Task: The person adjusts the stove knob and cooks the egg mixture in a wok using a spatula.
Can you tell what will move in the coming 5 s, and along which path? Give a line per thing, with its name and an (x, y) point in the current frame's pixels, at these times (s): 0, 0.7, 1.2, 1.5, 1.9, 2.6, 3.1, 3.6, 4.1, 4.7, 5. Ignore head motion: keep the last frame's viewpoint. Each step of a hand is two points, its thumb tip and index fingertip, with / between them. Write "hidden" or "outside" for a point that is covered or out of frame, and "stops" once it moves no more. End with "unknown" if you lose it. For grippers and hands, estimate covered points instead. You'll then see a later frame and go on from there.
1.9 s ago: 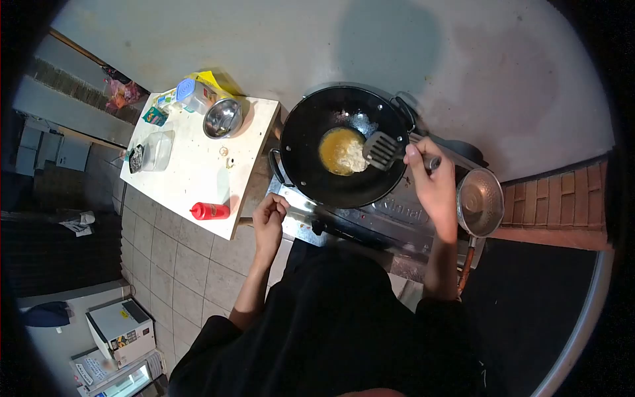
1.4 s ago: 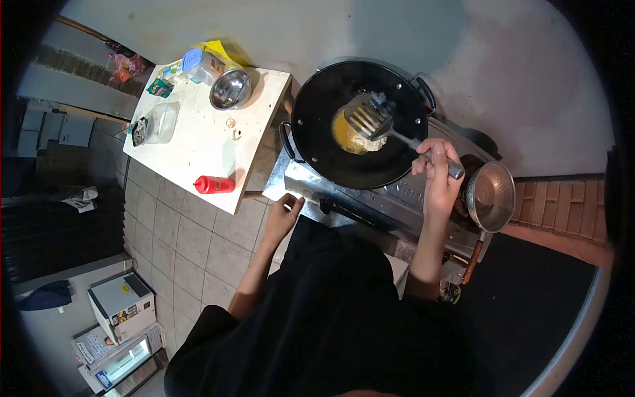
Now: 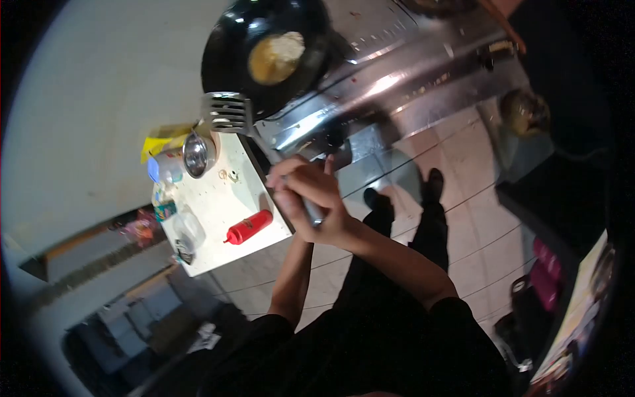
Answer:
slotted metal spatula: (261, 145) (372, 121) (369, 125) (367, 124) (371, 126) (267, 104) (215, 14) outside outside (233, 11) (237, 4)
left hand: (325, 162)/(318, 166) (338, 143)/(338, 152) (340, 142)/(339, 154) (338, 142)/(338, 153) (340, 141)/(340, 153) (289, 231)/(296, 236) (256, 183)/(266, 188) (226, 163)/(239, 167) (216, 156)/(226, 160) (210, 157)/(221, 163) (208, 156)/(218, 161)
right hand: (280, 196)/(282, 190) (369, 173)/(379, 175) (367, 172)/(375, 177) (362, 174)/(377, 179) (366, 172)/(379, 179) (319, 107)/(313, 134) outside (193, 2)/outside (193, 2)/outside (202, 5)/(229, 0) (207, 1)/outside

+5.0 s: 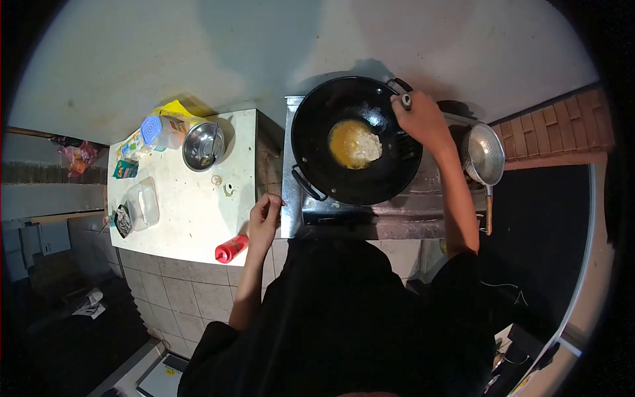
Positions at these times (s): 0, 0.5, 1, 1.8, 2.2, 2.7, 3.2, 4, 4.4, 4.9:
slotted metal spatula: (406, 129) (405, 116) (371, 139) (355, 167) (387, 174) (361, 171) (391, 171) (368, 165) (374, 167) (366, 175)
left hand: (279, 198)/(284, 207) (289, 201)/(294, 208) (288, 206)/(293, 211) (287, 212)/(293, 218) (290, 217)/(295, 224) (295, 217)/(300, 224) (287, 217)/(293, 224) (274, 222)/(275, 246) (272, 226)/(275, 249) (271, 229)/(275, 251)
right hand: (394, 100)/(406, 111) (399, 99)/(410, 108) (382, 141)/(386, 147) (374, 169)/(364, 172) (408, 181)/(394, 181) (378, 172)/(364, 173) (412, 173)/(398, 175) (373, 169)/(368, 174) (373, 180)/(375, 180) (371, 181)/(369, 183)

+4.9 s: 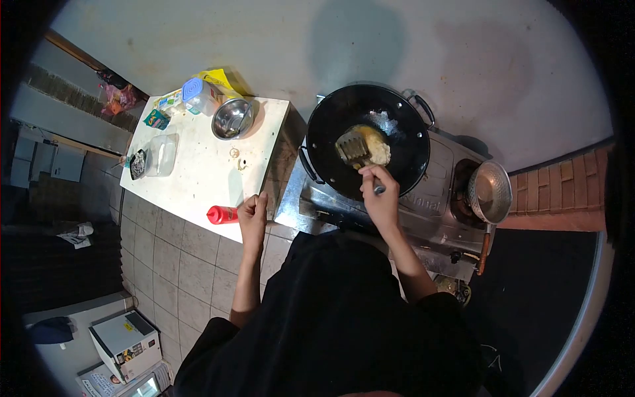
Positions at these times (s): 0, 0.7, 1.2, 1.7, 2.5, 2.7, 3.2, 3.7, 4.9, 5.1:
slotted metal spatula: (363, 166) (424, 161) (420, 164) (412, 155) (417, 146) (419, 147) (414, 165) (425, 165) (424, 160) (421, 159)
left hand: (264, 193)/(260, 215) (275, 188)/(270, 207) (276, 189)/(271, 210) (270, 193)/(267, 214) (275, 192)/(270, 212) (275, 193)/(271, 213) (279, 197)/(274, 216) (282, 199)/(276, 220) (285, 186)/(290, 188) (281, 192)/(287, 183)
right hand: (367, 173)/(365, 174) (431, 176)/(430, 177) (425, 187)/(429, 185) (419, 178)/(424, 176) (417, 146)/(432, 147) (420, 134)/(431, 134) (440, 155)/(441, 153) (445, 171)/(434, 180) stops

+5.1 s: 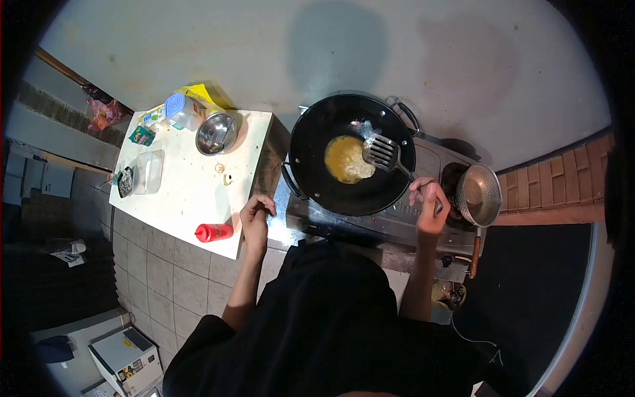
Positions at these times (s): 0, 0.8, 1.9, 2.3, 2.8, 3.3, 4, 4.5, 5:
slotted metal spatula: (405, 172) (396, 169) (377, 180) (350, 182) (374, 195) (406, 163) (363, 118) (355, 106) (356, 105)
left hand: (265, 210)/(271, 202) (266, 223)/(272, 214) (252, 241)/(253, 238) (250, 239)/(251, 236) (257, 186)/(260, 192) (288, 174)/(282, 184) (286, 176)/(274, 192) stops
right hand: (433, 185)/(416, 190) (426, 180)/(410, 185) (428, 185)/(414, 185) (406, 186)/(392, 187) (423, 220)/(409, 217) (426, 176)/(416, 184) (375, 113)/(376, 108) (358, 96)/(362, 93) (359, 93)/(363, 94)

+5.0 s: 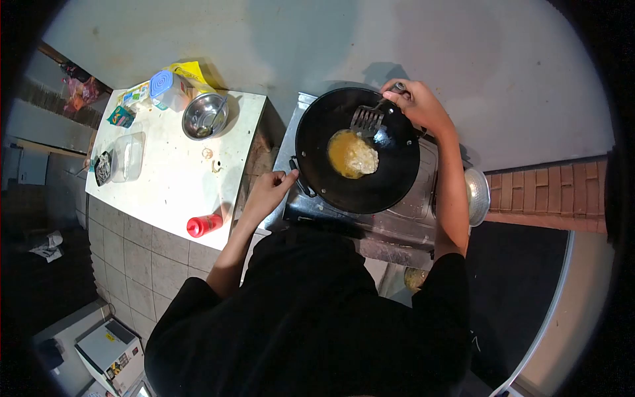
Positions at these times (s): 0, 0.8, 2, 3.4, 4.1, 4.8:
slotted metal spatula: (380, 106) (377, 113) (385, 115) (413, 164) (399, 177) (382, 196)
left hand: (297, 172)/(280, 192) (297, 171)/(277, 192) (296, 173)/(276, 191) (266, 154)/(273, 163) (272, 174)/(283, 172) (275, 176)/(285, 174)
right hand: (386, 96)/(387, 95) (387, 93)/(386, 98) (390, 91)/(390, 97) (454, 178)/(448, 176) (437, 198)/(426, 197) (400, 199)/(404, 196)

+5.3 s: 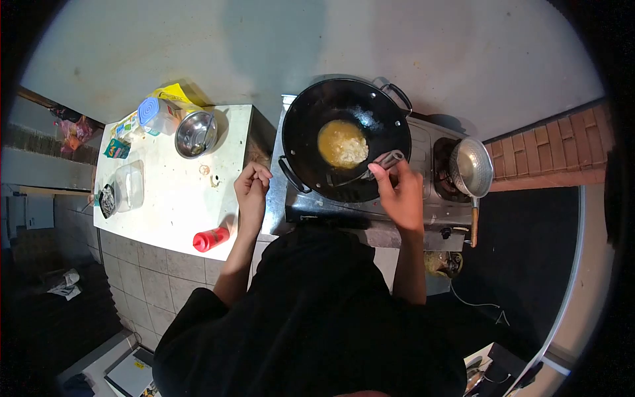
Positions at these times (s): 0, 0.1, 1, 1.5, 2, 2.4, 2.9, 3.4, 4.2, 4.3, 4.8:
slotted metal spatula: (364, 176) (361, 175) (360, 169) (362, 172) (363, 170) (361, 167) (371, 168) (370, 165) (380, 162) stops
pale lump of egg mixture: (351, 150) (351, 150) (351, 150) (351, 150) (348, 141) (346, 142) (346, 141) (343, 136) stops
right hand: (375, 165)/(382, 165) (370, 164)/(379, 164) (364, 173)/(368, 172) (369, 178)/(373, 176) (370, 178)/(374, 174) (368, 173)/(371, 170) (380, 173)/(382, 171) (378, 169)/(380, 169) (392, 154)/(396, 159) stops

